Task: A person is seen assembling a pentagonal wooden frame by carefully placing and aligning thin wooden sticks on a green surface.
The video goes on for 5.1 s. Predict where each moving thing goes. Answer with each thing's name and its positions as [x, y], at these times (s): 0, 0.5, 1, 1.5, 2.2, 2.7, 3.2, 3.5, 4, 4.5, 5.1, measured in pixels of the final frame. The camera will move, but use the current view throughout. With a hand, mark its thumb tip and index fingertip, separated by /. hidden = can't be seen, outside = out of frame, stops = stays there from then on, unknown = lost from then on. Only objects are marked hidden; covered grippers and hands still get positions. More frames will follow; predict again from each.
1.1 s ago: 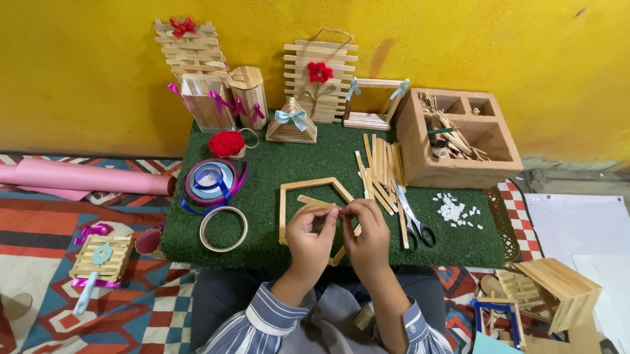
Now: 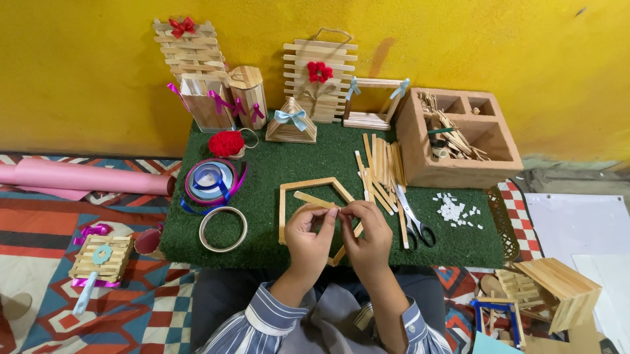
flat wooden craft stick: [317, 201] [319, 197] [321, 196] [327, 200] [317, 209] [319, 215] [317, 212] stops
left hand: [335, 208]/[334, 213] [344, 210]/[341, 214] [342, 210]/[339, 212] [348, 212]/[348, 206] [335, 211]/[337, 207] [339, 212]/[342, 208] [338, 210]/[339, 207] stops

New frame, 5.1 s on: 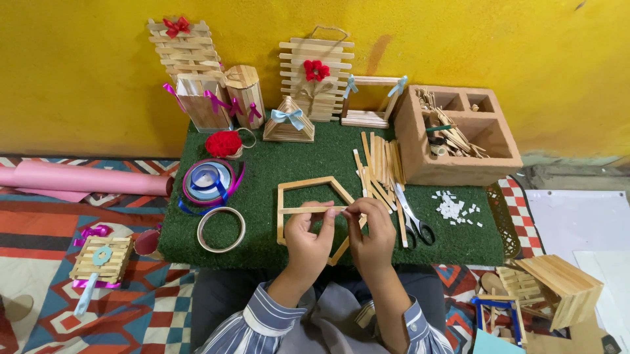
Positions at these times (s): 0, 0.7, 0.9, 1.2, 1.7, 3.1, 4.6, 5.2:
flat wooden craft stick: [311, 209] [312, 211] [312, 211] [312, 212] [312, 213] [309, 211] [279, 191] [318, 217]
left hand: [332, 209]/[334, 205] [332, 208]/[334, 205] [332, 208]/[334, 205] [332, 209]/[334, 206] [332, 210]/[335, 206] [330, 209]/[332, 205] [287, 194]/[295, 189] [305, 211]/[317, 206]
right hand: [347, 207]/[349, 210] [348, 205]/[348, 211] [348, 204]/[347, 209] [347, 205]/[346, 213] [350, 204]/[348, 211] [347, 209]/[348, 213] [462, 214]/[471, 215] [327, 235]/[333, 218]

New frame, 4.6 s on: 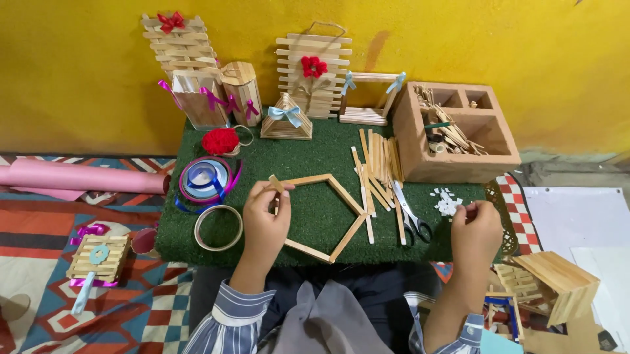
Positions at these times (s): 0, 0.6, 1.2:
flat wooden craft stick: [277, 189] [316, 215] [303, 207]
left hand: [284, 192]/[292, 187] [303, 209]/[315, 204] [278, 202]/[296, 199]
right hand: [461, 211]/[469, 212] [325, 233]/[331, 216] [310, 223]/[313, 220]

